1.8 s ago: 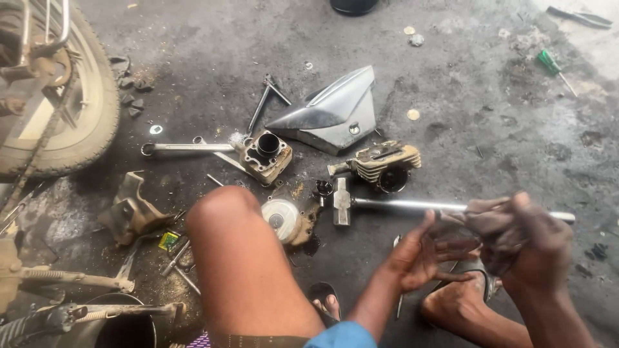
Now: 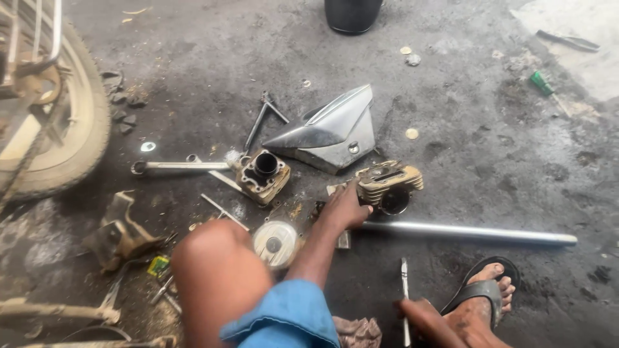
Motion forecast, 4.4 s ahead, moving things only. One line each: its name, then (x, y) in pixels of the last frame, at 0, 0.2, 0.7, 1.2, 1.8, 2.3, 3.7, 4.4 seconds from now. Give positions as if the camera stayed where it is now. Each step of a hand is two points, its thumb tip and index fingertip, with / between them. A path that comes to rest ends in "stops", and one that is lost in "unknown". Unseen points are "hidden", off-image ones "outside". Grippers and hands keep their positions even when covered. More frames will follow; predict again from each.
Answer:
silver pliers: (405, 295) (418, 285) (405, 215) (413, 197) (407, 191) (415, 205) (400, 218) (395, 212)
left hand: (370, 208)/(351, 178) (372, 202)/(345, 173) (385, 196)/(356, 184) (388, 196)/(351, 178) (389, 195)/(354, 181) (392, 197)/(358, 185) (391, 198)/(364, 190) (391, 200)/(364, 192)

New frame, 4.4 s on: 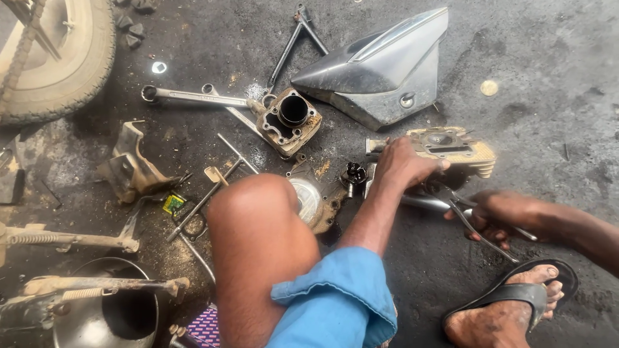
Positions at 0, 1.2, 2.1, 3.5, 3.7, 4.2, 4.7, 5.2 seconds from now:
silver pliers: (474, 217) (462, 220) (456, 205) (473, 215) (469, 211) (469, 208) (471, 213) (471, 220)
finned engine cylinder head: (449, 156) (452, 153) (453, 151) (456, 155) (455, 154) (458, 154) (460, 157) (463, 161)
left hand: (446, 167)/(412, 149) (453, 162)/(416, 145) (461, 161)/(416, 139) (462, 164)/(421, 147) (461, 165)/(422, 149) (469, 165)/(428, 150) (478, 165)/(417, 142) (479, 167)/(419, 141)
right hand: (474, 223)/(458, 218) (461, 218)/(460, 205) (461, 212)/(469, 208) (475, 226)/(478, 228) (473, 223)/(479, 224) (469, 214)/(488, 240) (484, 224)/(487, 212) (475, 222)/(492, 240)

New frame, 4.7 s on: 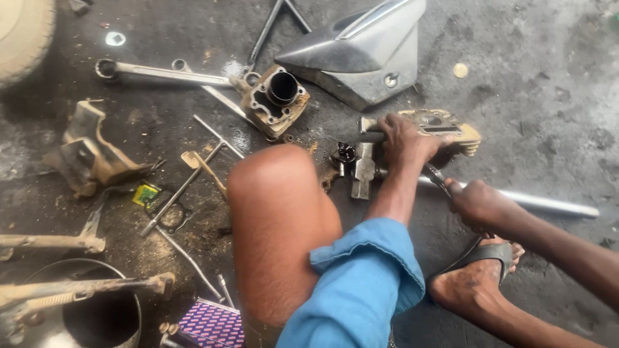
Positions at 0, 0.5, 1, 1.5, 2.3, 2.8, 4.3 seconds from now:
silver pliers: (445, 187) (447, 193) (491, 254) (463, 206) (457, 198) (457, 199) (509, 242)
left hand: (456, 140)/(397, 121) (457, 142)/(400, 120) (449, 143)/(396, 122) (448, 139)/(390, 120) (452, 143)/(392, 122) (457, 145)/(397, 122) (452, 149)/(386, 130)
right hand: (457, 195)/(458, 185) (452, 194)/(465, 209) (500, 255)/(507, 272) (471, 206)/(449, 212) (462, 208)/(469, 223) (458, 221)/(473, 222) (510, 265)/(511, 281)

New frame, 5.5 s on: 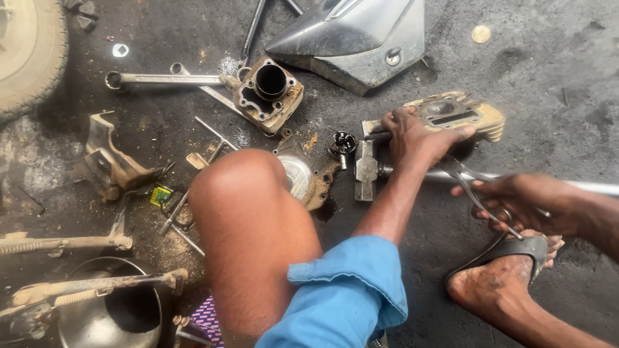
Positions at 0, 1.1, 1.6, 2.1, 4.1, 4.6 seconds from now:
silver pliers: (482, 193) (467, 187) (483, 182) (501, 207) (510, 221) (417, 210)
finned engine cylinder head: (455, 119) (448, 119) (460, 114) (450, 124) (463, 135) (453, 169)
left hand: (472, 131)/(394, 109) (473, 130)/(396, 112) (485, 125)/(403, 109) (474, 128)/(393, 109) (475, 106)/(386, 84) (269, 64)/(254, 52)
right hand: (476, 183)/(459, 198) (472, 180)/(476, 217) (500, 202)/(517, 234) (506, 223)/(509, 229) (523, 279)/(525, 268) (444, 247)/(463, 251)

